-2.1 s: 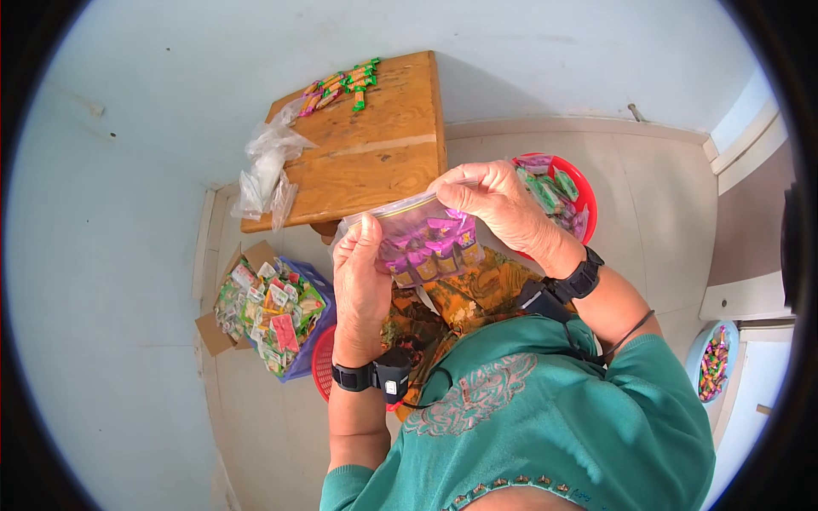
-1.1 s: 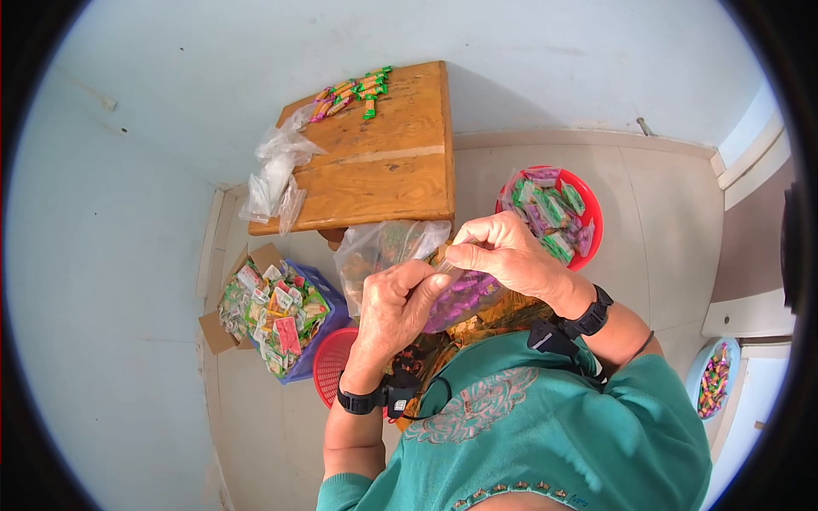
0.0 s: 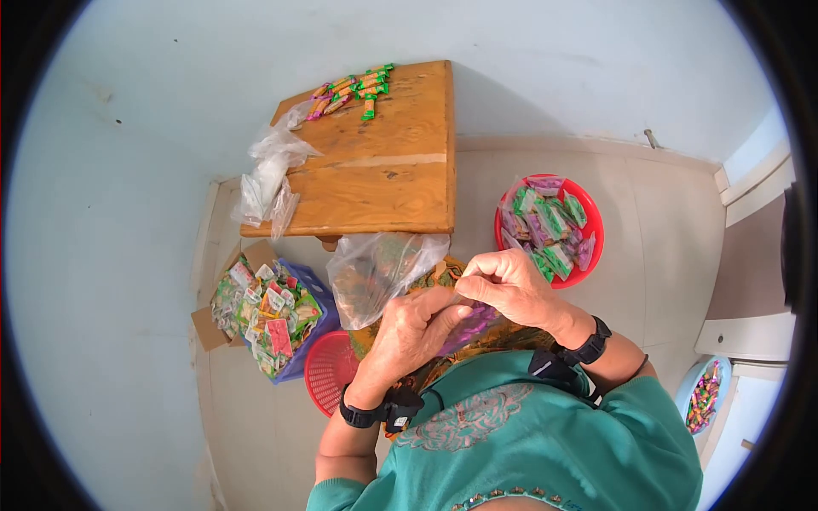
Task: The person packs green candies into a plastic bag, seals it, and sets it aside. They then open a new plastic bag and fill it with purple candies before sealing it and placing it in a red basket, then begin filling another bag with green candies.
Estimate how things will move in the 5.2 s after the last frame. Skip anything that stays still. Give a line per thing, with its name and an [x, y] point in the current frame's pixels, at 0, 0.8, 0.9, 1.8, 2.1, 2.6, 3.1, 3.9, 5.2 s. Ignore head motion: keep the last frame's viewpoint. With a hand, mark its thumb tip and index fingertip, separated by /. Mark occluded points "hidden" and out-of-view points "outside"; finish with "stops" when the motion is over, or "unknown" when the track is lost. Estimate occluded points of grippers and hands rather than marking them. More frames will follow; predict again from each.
zip bag of purple candies: [468, 322] [477, 311] [475, 311] [590, 223] [592, 229] [566, 231] [566, 240] stops
clear zip bag with white label: [284, 210] [284, 210] [284, 210] [284, 210] [284, 210] [284, 210] [284, 210] [284, 210] [350, 254]
left hand: [472, 309]/[456, 303] [456, 313]/[450, 312] [456, 313]/[451, 310] [430, 291]/[434, 281] [407, 284]/[410, 279] [387, 293]/[388, 286] [346, 280]/[352, 277] [307, 183]/[316, 181] [320, 260]/[335, 256]
right hand: [457, 283]/[463, 297] [484, 279]/[489, 284] [491, 283]/[495, 281] [594, 224]/[593, 227] [606, 218]/[604, 222] [562, 244]/[564, 247] [552, 203]/[554, 199] [310, 154]/[313, 150] [345, 228]/[351, 220]

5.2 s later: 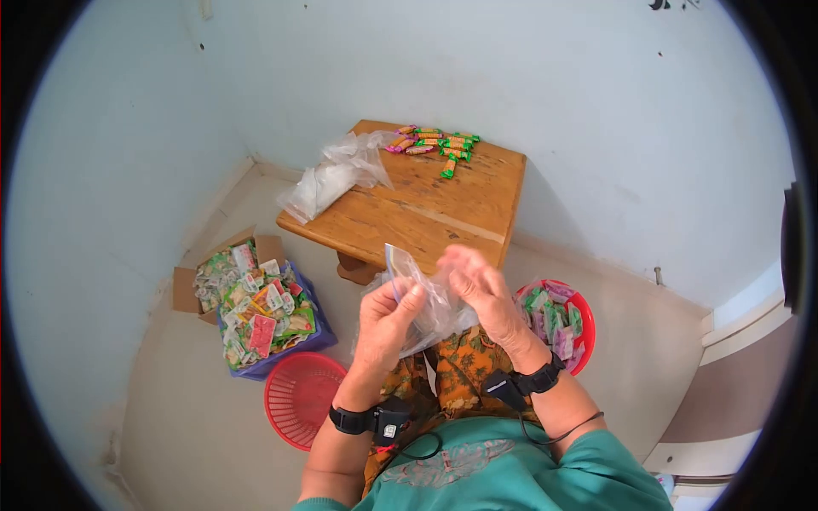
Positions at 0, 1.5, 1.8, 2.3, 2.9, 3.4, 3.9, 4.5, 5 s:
clear zip bag with white label: [419, 291] [459, 313] [451, 311] [462, 313] [457, 322] [450, 321] [454, 310] [453, 317] [444, 313]
left hand: [416, 287]/[428, 289] [416, 316]/[421, 325] [414, 317]/[420, 321] [423, 320]/[432, 324] [430, 326]/[437, 332] [456, 339]/[456, 337] [429, 336]/[433, 335] [442, 340]/[452, 322] [449, 332]/[449, 325]
right hand: [453, 269]/[449, 263] [515, 288]/[507, 303] [517, 294]/[506, 307] [511, 298]/[505, 310] [524, 294]/[533, 287] [474, 330]/[474, 332] [500, 315]/[503, 316] [465, 349]/[467, 337] [479, 332]/[493, 327]

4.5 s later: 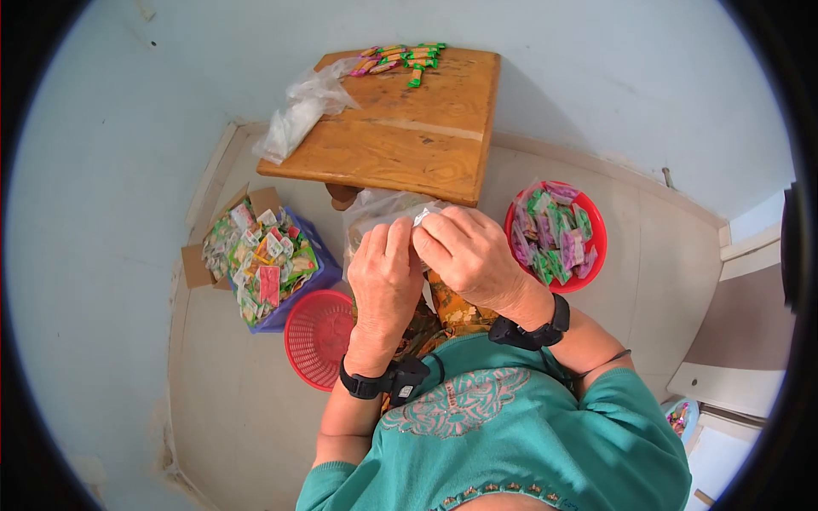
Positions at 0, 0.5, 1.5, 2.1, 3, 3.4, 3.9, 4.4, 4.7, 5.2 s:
clear zip bag with white label: [424, 220] [439, 219] [427, 179] [347, 128] [361, 128] [368, 125] [372, 121] [376, 122] [371, 124] [366, 127]
green and orange wrapped candy: [415, 77] [415, 77] [415, 77] [415, 77] [418, 80] [420, 127] [421, 132] [391, 147] [387, 152] [374, 148]
left hand: [407, 243]/[409, 221] [411, 233]/[409, 225] [415, 195]/[408, 187] [375, 114]/[374, 117] [385, 119]/[380, 117] [386, 118]/[384, 117] [394, 120]/[391, 117] [404, 121]/[401, 119] [401, 121]/[398, 122] [392, 122]/[391, 122]
right hand: [429, 249]/[426, 234] [444, 228]/[462, 222] [455, 172]/[458, 172] [395, 128]/[400, 127] [423, 80]/[422, 73] [427, 119]/[424, 120] [420, 125]/[419, 127] [413, 140]/[409, 139] [412, 149]/[408, 146] [396, 153]/[396, 140]

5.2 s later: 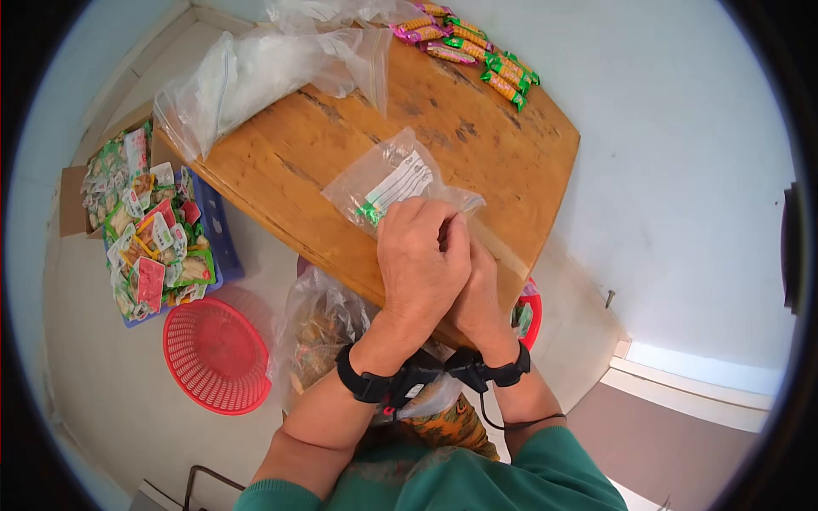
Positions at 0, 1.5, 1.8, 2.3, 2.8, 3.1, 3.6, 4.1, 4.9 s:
clear zip bag with white label: [396, 189] [383, 201] [384, 199] [395, 194] [398, 197] [402, 195] [399, 192] [412, 193] [406, 197]
green and orange wrapped candy: [381, 218] [365, 217] [364, 216] [365, 214] [370, 217] [370, 218] [368, 221] [380, 223] [378, 224]
green and orange wrapped candy: [505, 88] [505, 88] [505, 88] [505, 88] [516, 102] [522, 229] [489, 241] [441, 205] [401, 202]
left hand: [452, 219]/[451, 219] [455, 217]/[451, 213] [455, 214]/[451, 211] [450, 210]/[446, 209] [451, 223]/[450, 221] [454, 221]/[453, 221] [454, 213]/[457, 207] [473, 225]/[477, 217] [474, 228]/[479, 217]
right hand: [422, 265]/[432, 239] [413, 252]/[424, 232] [416, 252]/[425, 229] [517, 128]/[519, 111] [527, 119]/[529, 103] [552, 233]/[537, 226] [512, 234]/[497, 236] [488, 228]/[473, 221] [462, 227]/[452, 228]

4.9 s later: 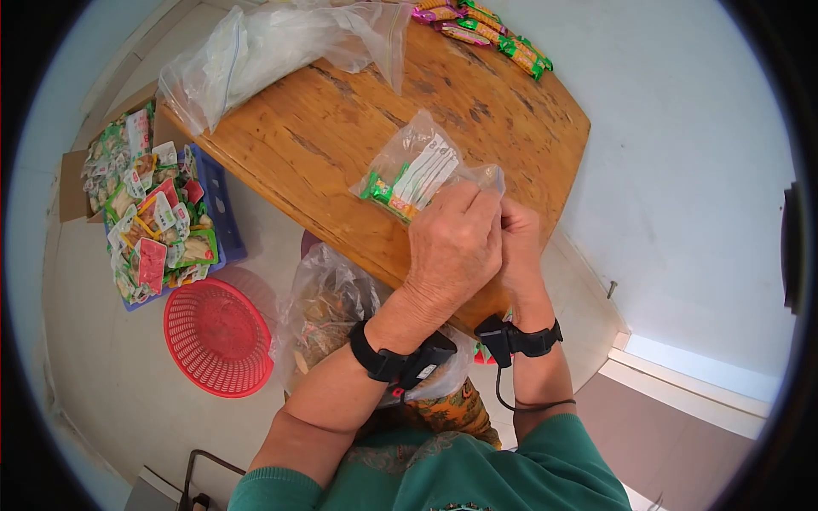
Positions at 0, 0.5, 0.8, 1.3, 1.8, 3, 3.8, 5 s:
green and orange wrapped candy: [414, 179] [396, 184] [392, 183] [391, 180] [385, 175] [393, 184] [399, 179] [390, 173]
green and orange wrapped candy: [521, 57] [521, 57] [521, 57] [521, 57] [519, 58] [484, 209] [415, 163] [412, 158]
left hand: [489, 207]/[496, 196] [481, 200]/[485, 193] [474, 196]/[477, 192] [477, 197]/[477, 190] [475, 196]/[477, 189] [486, 204]/[492, 193] [488, 202]/[491, 195] unknown
right hand: [475, 207]/[466, 208] [451, 231]/[459, 220] [444, 237]/[449, 220] [532, 156]/[524, 150] [527, 74]/[533, 60] [492, 220]/[494, 204] [471, 185]/[502, 144] [530, 77]/[540, 72]

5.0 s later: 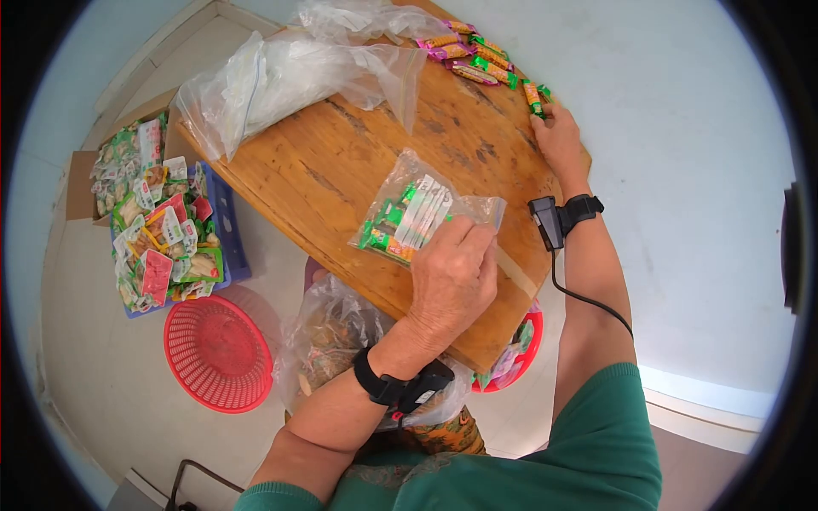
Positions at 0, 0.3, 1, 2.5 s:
green and orange wrapped candy: [390, 245] [390, 245] [393, 246] [406, 239]
green and orange wrapped candy: [402, 221] [401, 220] [409, 223] [420, 219]
green and orange wrapped candy: [423, 203] [422, 202] [430, 209] [442, 203]
green and orange wrapped candy: [533, 98] [532, 96] [525, 267] [468, 207]
right hand: [535, 116]/[545, 110] [531, 111]/[544, 111] [540, 283]/[547, 264] [477, 212]/[482, 203]

